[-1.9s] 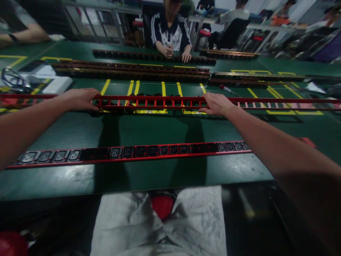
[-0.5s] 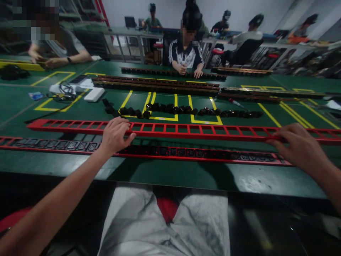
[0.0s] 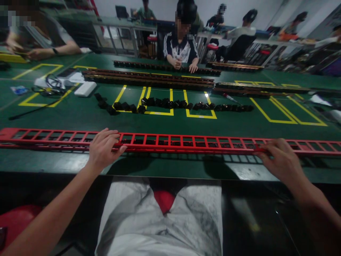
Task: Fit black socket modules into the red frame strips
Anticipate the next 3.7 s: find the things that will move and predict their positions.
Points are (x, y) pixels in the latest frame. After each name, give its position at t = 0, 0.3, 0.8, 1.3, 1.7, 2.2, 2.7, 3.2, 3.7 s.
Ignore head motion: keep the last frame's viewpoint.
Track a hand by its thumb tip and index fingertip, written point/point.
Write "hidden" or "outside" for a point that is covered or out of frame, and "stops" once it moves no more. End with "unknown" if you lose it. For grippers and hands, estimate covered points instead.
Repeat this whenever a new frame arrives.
empty red frame strip: (178, 143) (175, 148) (165, 158) (157, 165) (145, 162) (142, 161) (135, 161) (144, 161) (147, 162)
left hand: (125, 146)/(120, 144) (123, 152)/(118, 152) (116, 161)/(110, 161) (98, 169)/(95, 168) (83, 165)/(83, 166) (70, 156)/(71, 164) (56, 155)/(59, 160) (131, 154)/(134, 146) (157, 152)/(158, 141)
right hand: (256, 150)/(256, 151) (252, 155)/(251, 157) (245, 166)/(244, 169) (221, 172)/(221, 173) (206, 168)/(206, 170) (195, 167)/(198, 168) (184, 167)/(187, 168) (174, 167)/(178, 169) (192, 163)/(190, 161)

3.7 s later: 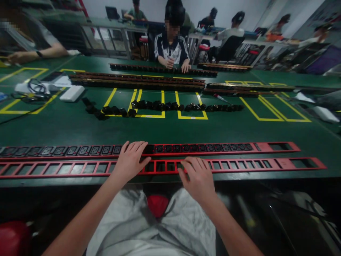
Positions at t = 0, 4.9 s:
right hand: (181, 166)/(181, 164) (240, 156)/(237, 147)

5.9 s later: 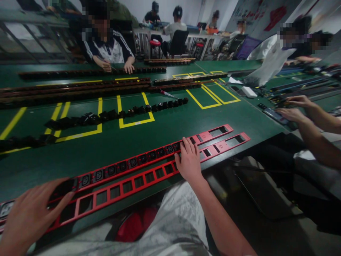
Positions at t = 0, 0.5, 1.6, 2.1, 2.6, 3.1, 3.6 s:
right hand: (178, 153)/(179, 143) (177, 153)/(175, 142) (173, 154)/(172, 145) (168, 157)/(166, 144) (168, 156)/(166, 143) (168, 156)/(165, 145) (167, 156)/(165, 147)

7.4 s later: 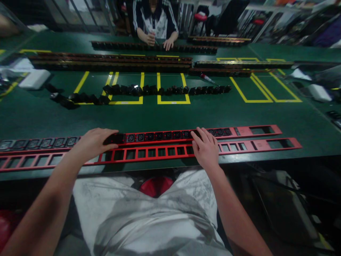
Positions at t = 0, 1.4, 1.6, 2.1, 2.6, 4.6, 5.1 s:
red strip with black sockets: (113, 139) (117, 132) (117, 132) (117, 132) (119, 131) (110, 133) (110, 133)
left hand: (121, 142)/(120, 133) (129, 137)/(127, 126) stops
right hand: (195, 140)/(191, 133) (194, 135)/(195, 124) (193, 135)/(195, 125) (190, 136)/(193, 122) (189, 136)/(190, 124) stops

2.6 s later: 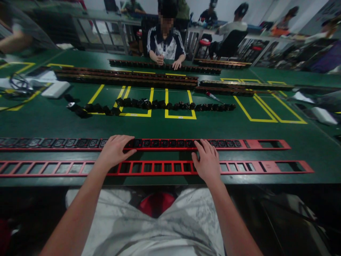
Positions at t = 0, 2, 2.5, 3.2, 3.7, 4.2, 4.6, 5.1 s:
red strip with black sockets: (126, 144) (117, 144) stops
right hand: (195, 152)/(195, 140) (194, 154)/(194, 143) (194, 153)/(194, 142) (190, 152)/(192, 140) (188, 152)/(187, 140) (185, 153)/(185, 141) (181, 154)/(180, 142) (178, 154)/(180, 139)

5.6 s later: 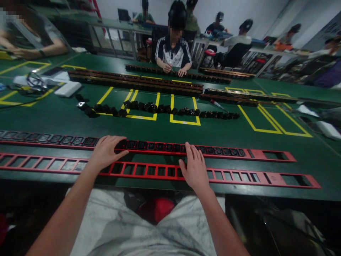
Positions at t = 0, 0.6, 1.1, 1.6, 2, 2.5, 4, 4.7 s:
right hand: (182, 159)/(185, 144) (181, 159)/(181, 147) (175, 160)/(177, 144) (175, 159)/(176, 145) (175, 159)/(176, 144) (174, 159)/(174, 147) (165, 160)/(167, 143) (161, 157)/(165, 145)

